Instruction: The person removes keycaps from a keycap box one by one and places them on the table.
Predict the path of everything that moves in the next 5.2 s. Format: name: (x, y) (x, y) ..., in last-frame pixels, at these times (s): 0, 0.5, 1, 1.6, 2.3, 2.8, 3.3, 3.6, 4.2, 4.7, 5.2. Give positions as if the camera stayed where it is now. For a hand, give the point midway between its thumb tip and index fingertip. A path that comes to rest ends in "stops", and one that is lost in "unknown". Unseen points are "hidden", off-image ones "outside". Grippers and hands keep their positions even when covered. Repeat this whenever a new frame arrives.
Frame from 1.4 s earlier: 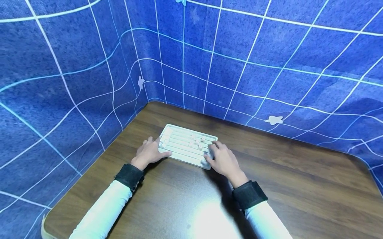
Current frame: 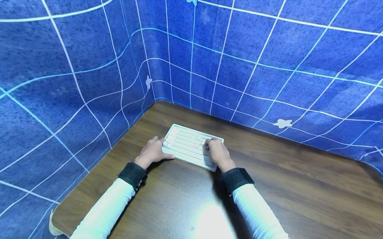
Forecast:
small white keycap: (206, 147) (206, 147) (207, 147) (209, 147) (219, 149) (231, 155) (237, 160) (238, 161) (239, 160) hidden hidden
right hand: (203, 148) (202, 148) (203, 148) (204, 149) (214, 150) (227, 155) (233, 161) (234, 162) (233, 160) (221, 147) (206, 142)

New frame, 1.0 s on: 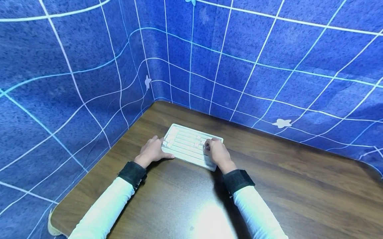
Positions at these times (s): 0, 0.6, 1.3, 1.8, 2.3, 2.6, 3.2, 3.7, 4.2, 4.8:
small white keycap: (206, 147) (208, 147) (219, 149) (230, 154) (236, 159) (237, 160) (238, 160) hidden hidden hidden
right hand: (202, 148) (204, 149) (214, 150) (226, 154) (233, 161) (233, 162) (232, 159) (220, 147) (206, 142) (201, 140)

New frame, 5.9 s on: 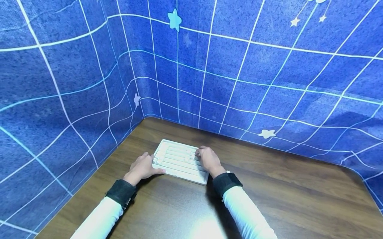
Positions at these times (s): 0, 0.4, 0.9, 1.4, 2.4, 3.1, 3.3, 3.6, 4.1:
small white keycap: (197, 154) (201, 153) (214, 156) (224, 163) hidden (225, 163) stops
right hand: (194, 157) (198, 156) (209, 158) (218, 163) (211, 158) (194, 156) (192, 156) (191, 156) (188, 156)

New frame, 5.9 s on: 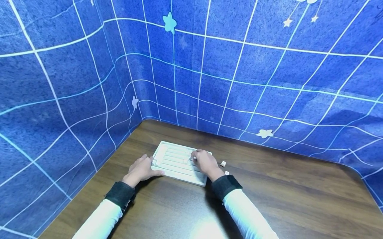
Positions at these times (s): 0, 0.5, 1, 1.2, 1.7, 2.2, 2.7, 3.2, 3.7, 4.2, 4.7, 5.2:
small white keycap: (194, 158) (204, 158) (219, 163) (224, 164) (230, 167) stops
right hand: (190, 160) (199, 159) (214, 164) (219, 165) (225, 168) (226, 170) (226, 167) (222, 163) (202, 162) (188, 161) (182, 160) (179, 162)

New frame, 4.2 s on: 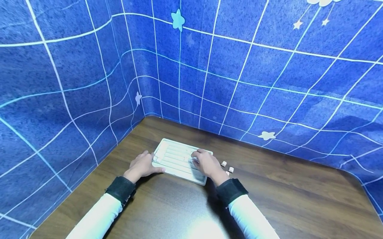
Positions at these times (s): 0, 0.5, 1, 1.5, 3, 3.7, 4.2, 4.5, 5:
small white keycap: (186, 158) (186, 158) (186, 158) (186, 159) (200, 161) (215, 167) (217, 169) stops
right hand: (189, 159) (183, 158) (180, 159) (180, 160) (194, 163) (210, 168) stops

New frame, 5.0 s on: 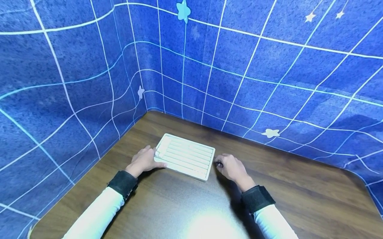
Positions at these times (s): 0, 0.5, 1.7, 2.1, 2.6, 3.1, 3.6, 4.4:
small white keycap: (190, 147) (190, 147) (191, 147) (190, 147) (190, 147) (190, 147) (197, 149) (218, 158)
right hand: (213, 165) (206, 158) (187, 148) (186, 148) (186, 148) (186, 148) (192, 152) (212, 159)

